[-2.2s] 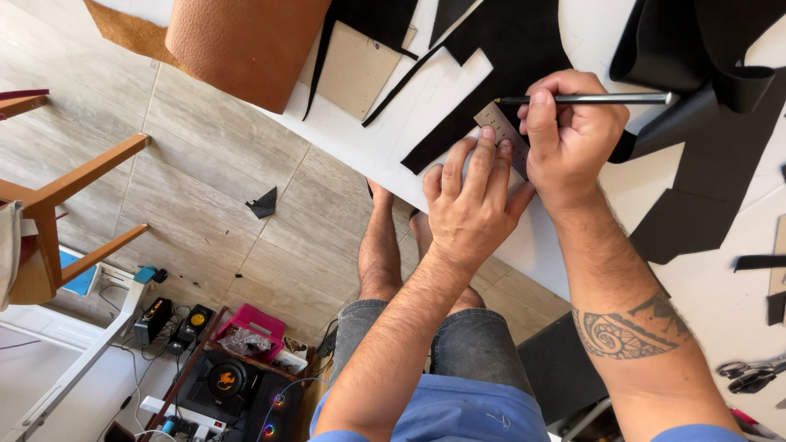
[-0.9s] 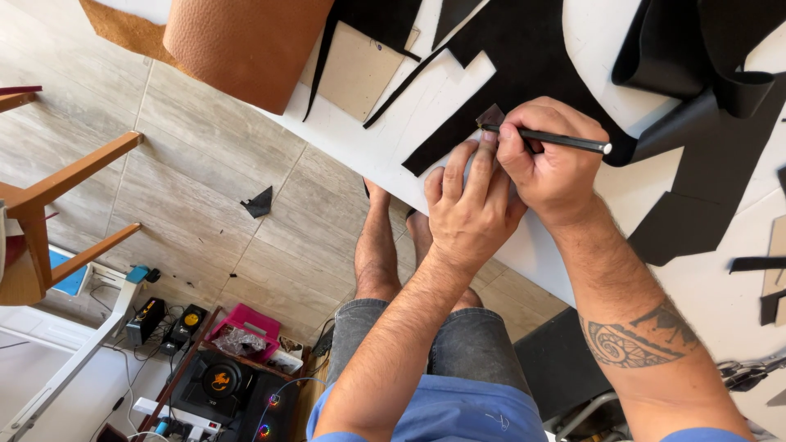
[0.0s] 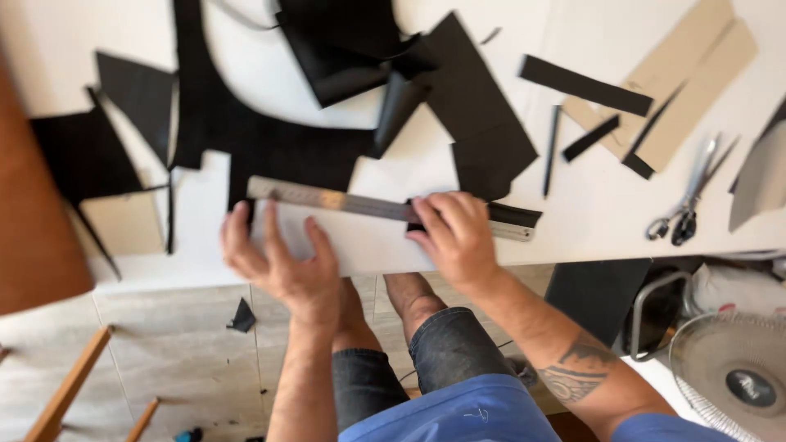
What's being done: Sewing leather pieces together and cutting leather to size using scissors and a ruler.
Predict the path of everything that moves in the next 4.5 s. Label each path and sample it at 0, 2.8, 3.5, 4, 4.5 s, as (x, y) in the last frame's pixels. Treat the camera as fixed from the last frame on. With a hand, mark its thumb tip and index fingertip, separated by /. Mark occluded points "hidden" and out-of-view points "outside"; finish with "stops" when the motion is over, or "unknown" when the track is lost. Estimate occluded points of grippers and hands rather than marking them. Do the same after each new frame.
metal ruler: (391, 210) (474, 116) stops
large metal scissors: (690, 199) (586, 219) (321, 207) (311, 202) (311, 204)
left hand: (307, 216)/(270, 203) (228, 219)/(237, 220) (204, 230)/(215, 233) stops
right hand: (402, 227)/(413, 202) (570, 251)/(549, 197) (336, 249)/(332, 231) (327, 244)/(328, 225) (324, 243)/(323, 227)

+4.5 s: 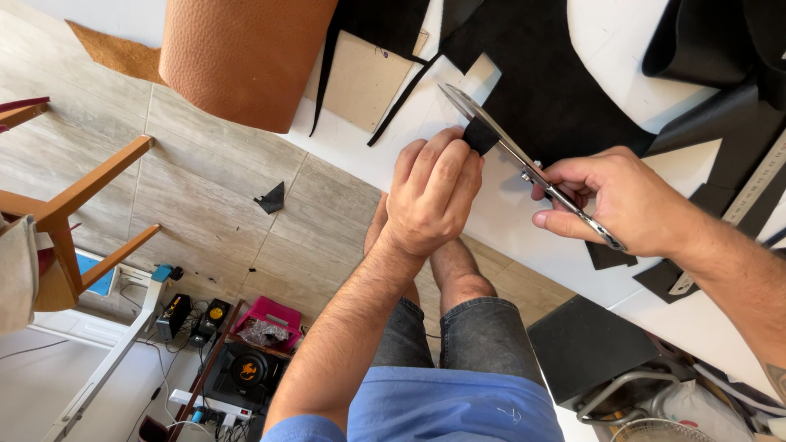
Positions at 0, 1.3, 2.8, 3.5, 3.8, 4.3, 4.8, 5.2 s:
large metal scissors: (534, 172) (524, 173) (578, 259) (555, 231) (555, 232) (560, 238) (562, 242) (557, 230)
large curved black leather piece: (540, 80) (533, 90) (516, 123) (514, 139) (512, 142) (512, 144) stops
left hand: (472, 152)/(471, 160) (475, 164)/(468, 160) (512, 188)/(490, 157) (509, 198)/(464, 138) (508, 198)/(462, 138) (508, 198)/(462, 137) (498, 189)/(456, 136) (503, 195)/(455, 136)
right hand: (535, 223)/(538, 205) (537, 214)/(551, 212) (586, 306)/(577, 289) (564, 273)/(556, 256) (564, 273)/(559, 256) (572, 276)/(567, 262) (572, 279)/(567, 262) (567, 272)/(558, 253)

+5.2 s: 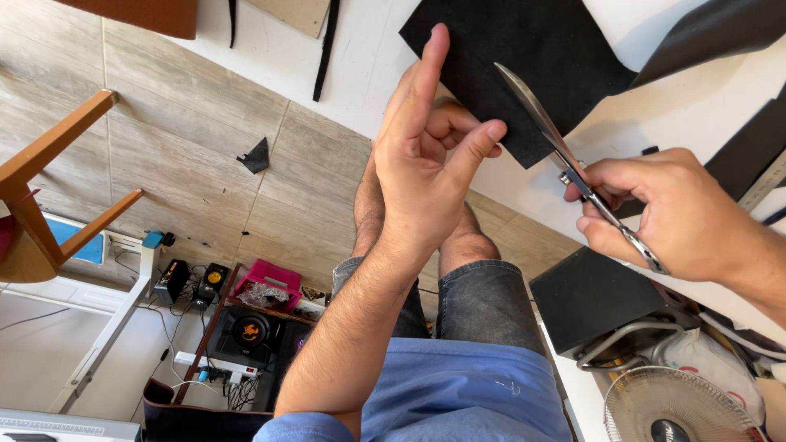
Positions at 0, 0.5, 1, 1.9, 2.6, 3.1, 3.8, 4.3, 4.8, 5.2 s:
large metal scissors: (574, 172) (572, 167) (571, 174) (573, 162) (573, 165) (573, 156) (576, 155) (587, 169) (561, 137) (568, 135)
large curved black leather piece: (522, 52) (527, 53) (526, 53) (527, 54) (529, 47) (526, 49) (529, 47) (517, 48) (524, 38) (527, 33)
left hand: (503, 122)/(436, 35) (506, 125)/(436, 34) (499, 120)/(434, 37) (497, 123)/(427, 35) (485, 114)/(424, 39) (482, 114)/(414, 32) (484, 112)/(414, 30) (454, 100)/(393, 38) (456, 104)/(368, 41) (457, 105)/(374, 37)
right hand: (584, 224)/(573, 201) (584, 217)/(576, 196) (592, 217)/(583, 200) (578, 210)/(577, 186) (587, 203)/(578, 185) (575, 203)/(610, 196) (585, 191)/(607, 189) (598, 218)/(586, 197) (576, 186)/(567, 165) (590, 178)/(574, 149)

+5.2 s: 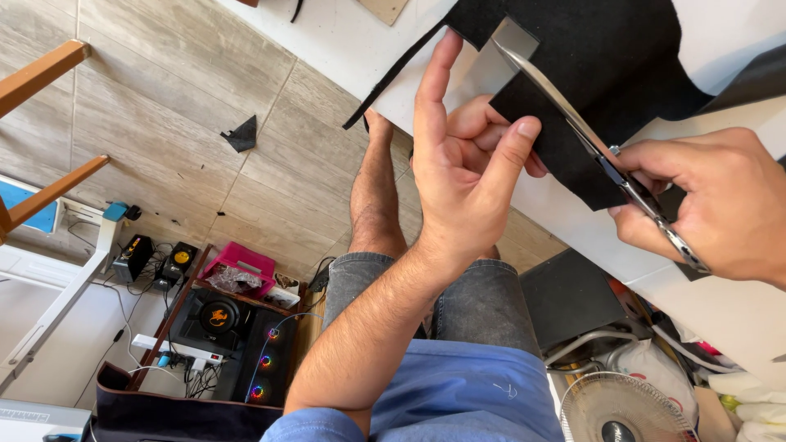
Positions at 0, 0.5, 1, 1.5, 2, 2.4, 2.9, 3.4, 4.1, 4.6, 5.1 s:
large metal scissors: (607, 161) (609, 169) (599, 151) (597, 150) (716, 135) (767, 206) (621, 255) (620, 249) (617, 252) (620, 250) outside
large curved black leather piece: (599, 59) (597, 58) (593, 46) (602, 40) (591, 47) stops
short black leather strip: hidden hidden (557, 154) (559, 156) (618, 211) (673, 199) (662, 213) (647, 210) (640, 208) (635, 205) (506, 227)
left hand: (529, 124)/(445, 40) (531, 125)/(442, 42) (534, 133)/(438, 52) (539, 136)/(457, 54) (619, 213)/(604, 108) (658, 199)/(649, 202) (681, 205)/(665, 209) (667, 202)/(654, 207) (665, 201)/(655, 205) (666, 196)/(656, 200) (549, 225)/(541, 206)
right hand: (624, 206)/(611, 175) (633, 206)/(624, 191) (623, 195)/(609, 164) (612, 192)/(617, 183) (636, 208)/(646, 149) (689, 242)/(681, 207) (607, 288)/(605, 266) (607, 282)/(605, 264) (605, 281)/(607, 274) (605, 278)/(609, 273) (768, 286)/outside

